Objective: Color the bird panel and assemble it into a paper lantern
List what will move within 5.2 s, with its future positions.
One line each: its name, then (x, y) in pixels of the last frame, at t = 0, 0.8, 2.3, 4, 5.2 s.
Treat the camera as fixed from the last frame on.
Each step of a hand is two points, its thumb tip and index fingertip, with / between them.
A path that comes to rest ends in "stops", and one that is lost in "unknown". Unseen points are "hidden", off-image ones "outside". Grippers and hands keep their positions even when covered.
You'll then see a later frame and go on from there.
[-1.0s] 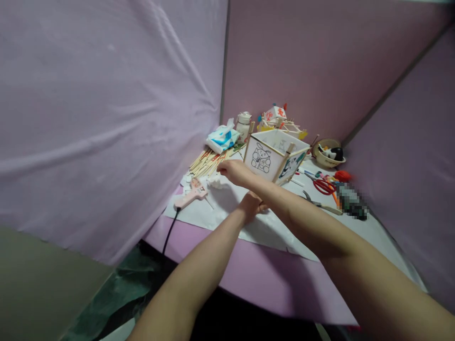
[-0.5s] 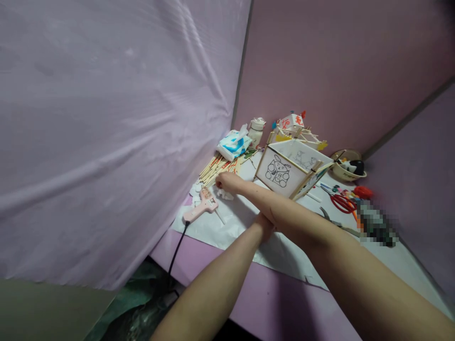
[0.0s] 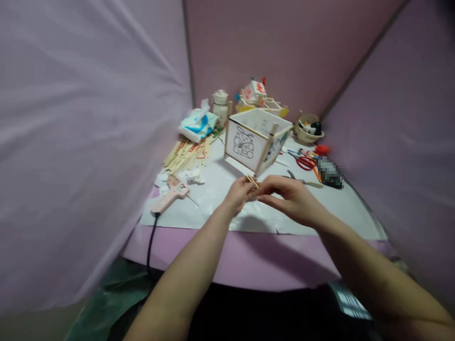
crumpled white tissue: (254, 197) (342, 289) hidden hidden hidden
bunch of short bamboo pieces: hidden (256, 180) (245, 179) hidden hidden
right hand: (256, 195)/(254, 195) (345, 284)/(330, 275) (252, 183)/(250, 188) (197, 159)/(196, 163) (206, 157)/(205, 165)

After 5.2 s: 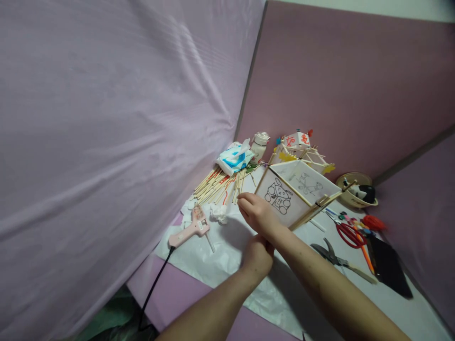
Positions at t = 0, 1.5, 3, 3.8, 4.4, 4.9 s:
bunch of short bamboo pieces: hidden hidden (277, 237) (296, 264) (298, 267) (296, 263)
long bamboo stick: hidden hidden (328, 215) (340, 254) (326, 246) (321, 237)
right hand: (241, 204)/(237, 209) (214, 180)/(210, 181) (337, 212)/(348, 212) (351, 241)/(343, 237) (331, 249)/(326, 239) (303, 268)/(303, 274)

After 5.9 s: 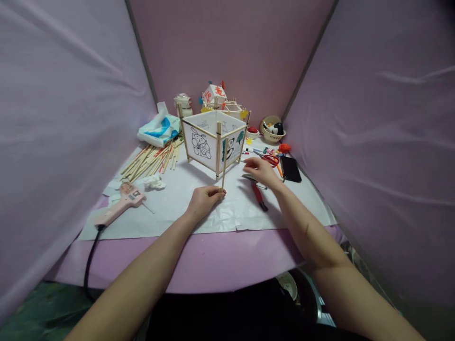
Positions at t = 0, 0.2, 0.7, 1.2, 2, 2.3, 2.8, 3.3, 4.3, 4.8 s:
red-handled scissors: (269, 158) (265, 157) (273, 163) (255, 203) (261, 157) stops
pruning shears with red grip: (257, 189) (257, 189) (257, 189) (257, 189) (257, 189) (255, 189) (256, 203) (247, 213) (240, 206) (237, 206)
right hand: (244, 170)/(243, 164) (265, 158)/(268, 158) (275, 168)/(277, 166) (250, 207)/(255, 196) (257, 174)/(268, 163) (254, 195)/(264, 179) (260, 208)/(267, 196) (259, 218)/(255, 201) (250, 208)/(252, 200) (247, 210)/(250, 207)

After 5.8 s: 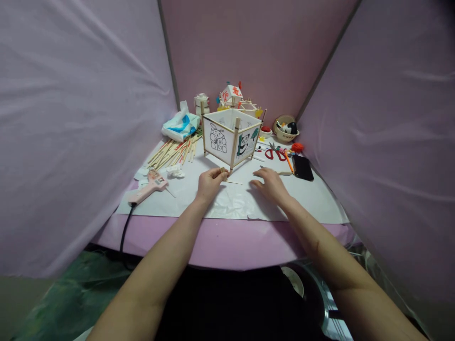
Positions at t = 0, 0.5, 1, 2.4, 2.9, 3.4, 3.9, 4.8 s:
bunch of short bamboo pieces: (225, 171) (230, 176) (231, 184) stops
long bamboo stick: (229, 183) (243, 168) (236, 170) (236, 163) stops
pruning shears with red grip: (269, 172) (271, 180) (271, 180) (272, 180) (271, 179) (262, 188) (254, 186) (252, 188)
left hand: (228, 174)/(230, 174) (232, 179)/(234, 178) (235, 183)/(236, 181) (234, 184)/(236, 183) (234, 183)/(236, 181) (233, 184)/(236, 182) stops
right hand: (252, 181)/(254, 175) (243, 183)/(240, 185) (235, 185)/(232, 185) (272, 195)/(276, 174) (273, 188)/(279, 180) (269, 198)/(268, 189) (259, 193)/(261, 187) (259, 197)/(260, 189)

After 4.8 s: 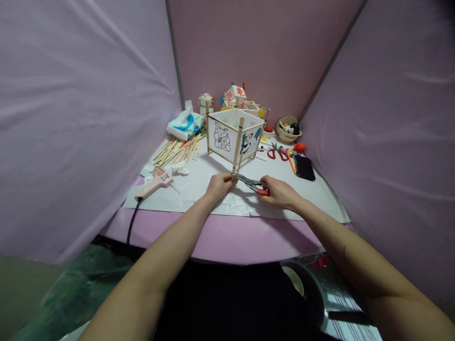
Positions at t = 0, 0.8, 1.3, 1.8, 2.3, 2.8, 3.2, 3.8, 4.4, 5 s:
thin bamboo stick: hidden hidden hidden hidden (186, 141) (254, 169) (244, 174) (240, 173) (238, 171) (243, 168)
pruning shears with red grip: (255, 186) (267, 177) (270, 176) stops
right hand: (261, 194)/(262, 187) (267, 183)/(274, 181) (235, 163)/(235, 161) unknown

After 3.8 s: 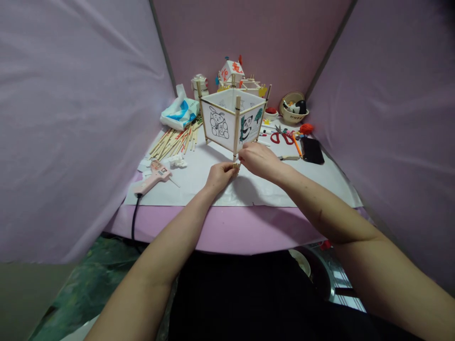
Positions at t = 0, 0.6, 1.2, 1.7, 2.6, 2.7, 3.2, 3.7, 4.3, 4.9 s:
pruning shears with red grip: (283, 159) (283, 159) (283, 159) (283, 159) (277, 165) (275, 165) (265, 168) (260, 175) (245, 176) (245, 175)
left hand: (238, 169)/(239, 172) (239, 170)/(240, 172) (237, 171)/(239, 171) (236, 171)/(239, 171) (236, 172)/(239, 170) (236, 172)/(239, 170) (237, 171)/(239, 170) (235, 166)/(238, 163) (237, 166)/(235, 169) (237, 166)/(235, 169)
right hand: (245, 159)/(243, 161) (241, 159)/(239, 161) (239, 166)/(238, 165) (237, 166)/(236, 169) (278, 180)/(281, 159) (278, 180)/(284, 166) (274, 182)/(272, 166) (267, 190)/(268, 174) (250, 191)/(257, 184) (249, 191)/(257, 184)

